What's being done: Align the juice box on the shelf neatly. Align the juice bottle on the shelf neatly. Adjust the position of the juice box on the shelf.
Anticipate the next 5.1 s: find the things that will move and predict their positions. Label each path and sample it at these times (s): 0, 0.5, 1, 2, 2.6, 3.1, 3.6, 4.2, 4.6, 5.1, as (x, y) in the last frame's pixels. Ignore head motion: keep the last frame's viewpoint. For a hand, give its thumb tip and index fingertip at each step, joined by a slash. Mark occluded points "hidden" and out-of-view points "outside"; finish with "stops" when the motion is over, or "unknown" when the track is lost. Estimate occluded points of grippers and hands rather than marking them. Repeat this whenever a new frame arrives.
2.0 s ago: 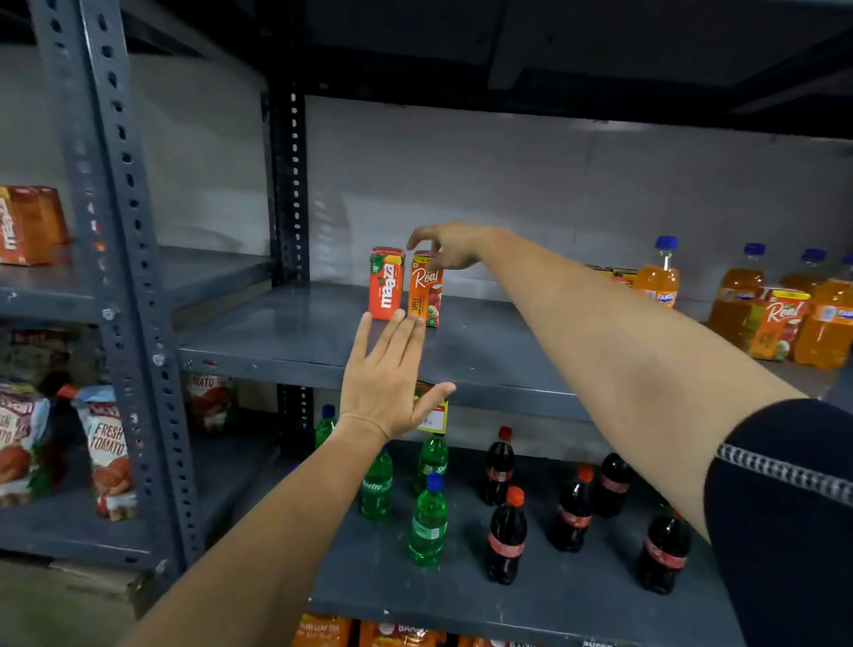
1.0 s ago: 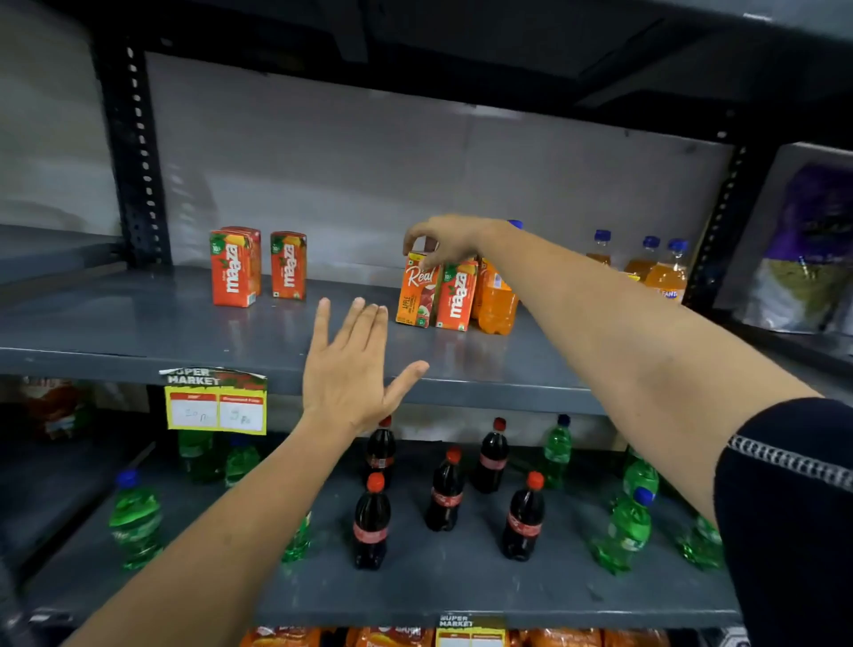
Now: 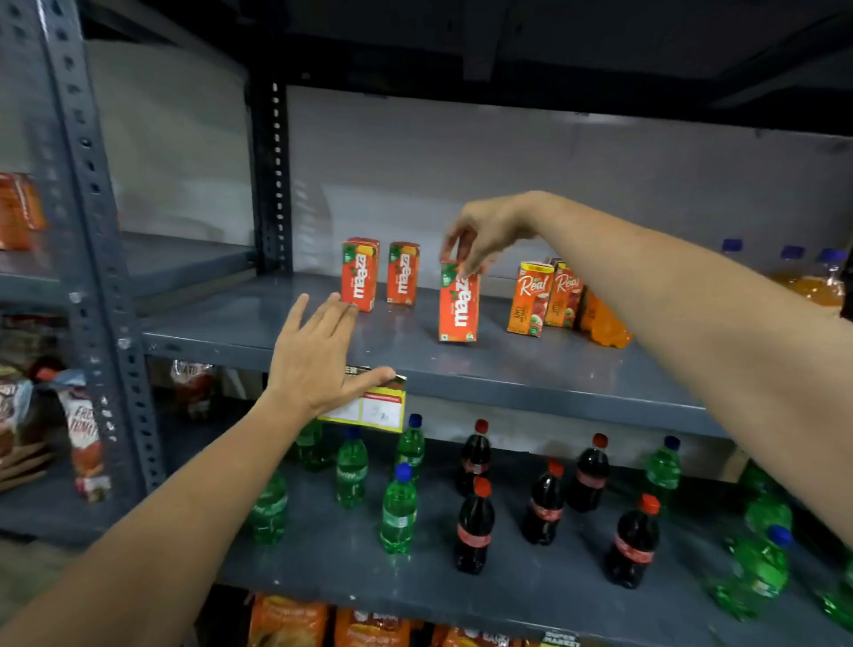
red Maaza juice box: (458, 304) (397, 281) stops
orange Fanta bottle: (608, 321) (608, 321) (617, 295) (706, 299) stops
orange Real juice box: (746, 320) (746, 320) (746, 320) (746, 320) (761, 330) (636, 305) (615, 309) stops
left hand: (397, 366)/(346, 322) (388, 365)/(351, 311) (486, 377)/(453, 305) (753, 415)/(670, 345) (664, 393)/(571, 333) (623, 397)/(529, 351) (499, 382)/(428, 329) (391, 363)/(364, 333) (344, 276)/(322, 269) (358, 291)/(347, 278)
right hand: (462, 276)/(446, 263) (400, 264)/(393, 247) (609, 246)/(607, 237) (759, 275)/(740, 254) (774, 299)/(758, 287) (651, 279)/(636, 268) (591, 267)/(597, 256) (395, 286)/(416, 268) (392, 285)/(411, 269) (390, 296)/(407, 276)

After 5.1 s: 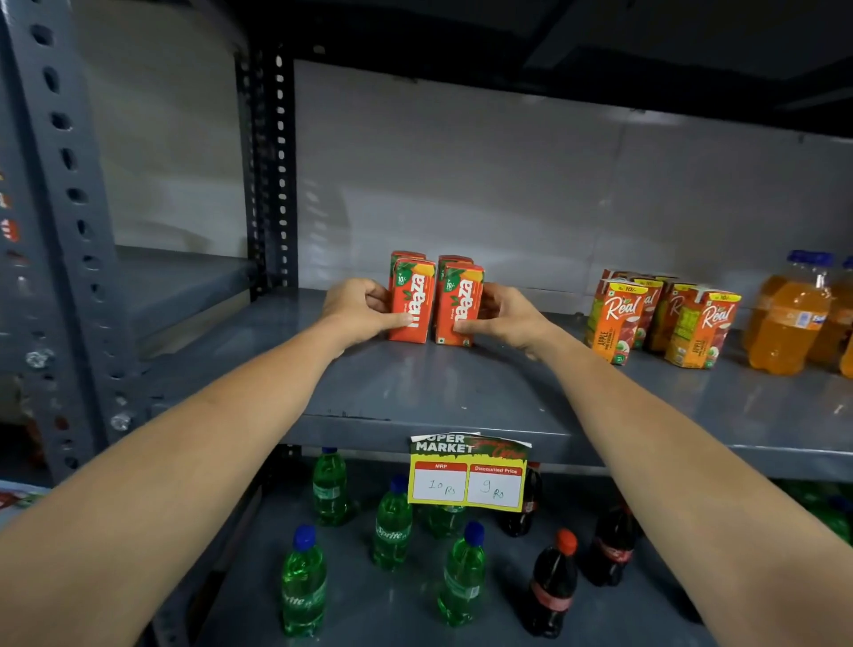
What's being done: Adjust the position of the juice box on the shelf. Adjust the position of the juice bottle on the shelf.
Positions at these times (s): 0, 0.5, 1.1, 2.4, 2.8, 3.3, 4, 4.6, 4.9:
orange Real juice box: (614, 321) (614, 321) (614, 321) (614, 321) (614, 321) (632, 322) (628, 320) (657, 321) (654, 324)
left hand: (415, 319)/(392, 301) (412, 319)/(391, 304) (458, 347)/(434, 338) (715, 423)/(617, 388) (684, 360)/(628, 341) (671, 351)/(629, 314) (675, 347)/(632, 319) (726, 366)/(678, 331) (847, 381)/(800, 356)
right hand: (453, 324)/(462, 296) (455, 325)/(461, 296) (521, 332)/(528, 333) (685, 300)/(675, 281) (736, 270)/(738, 248) (698, 343)/(702, 314) (701, 345)/(703, 323) (777, 351)/(803, 348) outside

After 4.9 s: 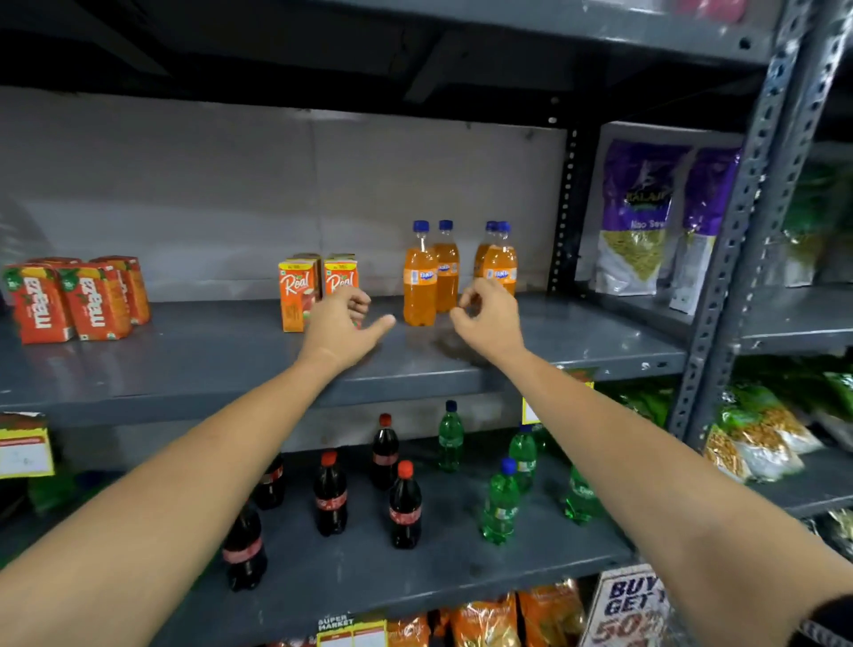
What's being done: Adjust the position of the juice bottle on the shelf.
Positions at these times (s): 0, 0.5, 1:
orange Fanta bottle: (420, 277) (420, 274) (454, 273)
left hand: (392, 321)/(367, 306) (440, 307)/(404, 288) (473, 306)/(443, 283)
right hand: (455, 311)/(463, 310) (488, 301)/(515, 281) (487, 299)/(507, 283)

